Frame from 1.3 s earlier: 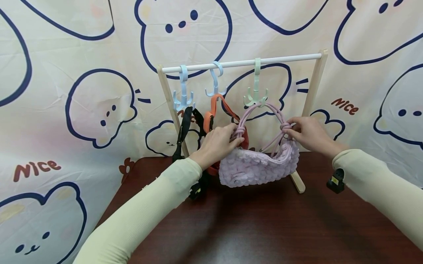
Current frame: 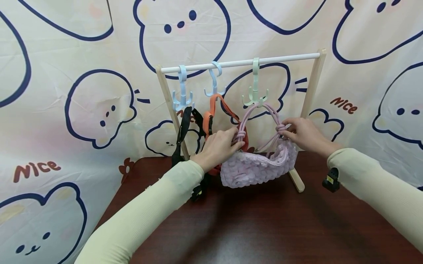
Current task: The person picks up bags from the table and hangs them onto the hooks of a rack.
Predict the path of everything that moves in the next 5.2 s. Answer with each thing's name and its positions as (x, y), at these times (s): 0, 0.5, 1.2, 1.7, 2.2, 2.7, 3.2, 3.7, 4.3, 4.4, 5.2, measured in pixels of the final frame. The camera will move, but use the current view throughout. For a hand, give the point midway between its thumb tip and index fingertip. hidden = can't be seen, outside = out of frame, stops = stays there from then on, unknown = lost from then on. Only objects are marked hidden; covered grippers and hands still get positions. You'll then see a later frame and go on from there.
left hand: (237, 141) (238, 142) (238, 143) (236, 142) (236, 140) (235, 139) (234, 140) (231, 141) (228, 140) (228, 140) (225, 141)

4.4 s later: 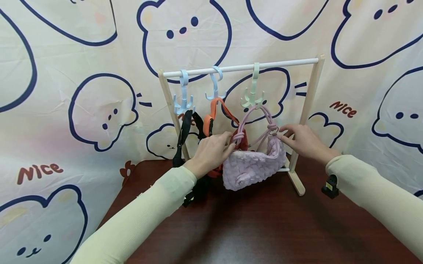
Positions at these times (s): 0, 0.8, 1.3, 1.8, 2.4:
left hand: (228, 142) (225, 143) (222, 145) (222, 148) unknown
right hand: (274, 134) (276, 140) (275, 142) (274, 145) unknown

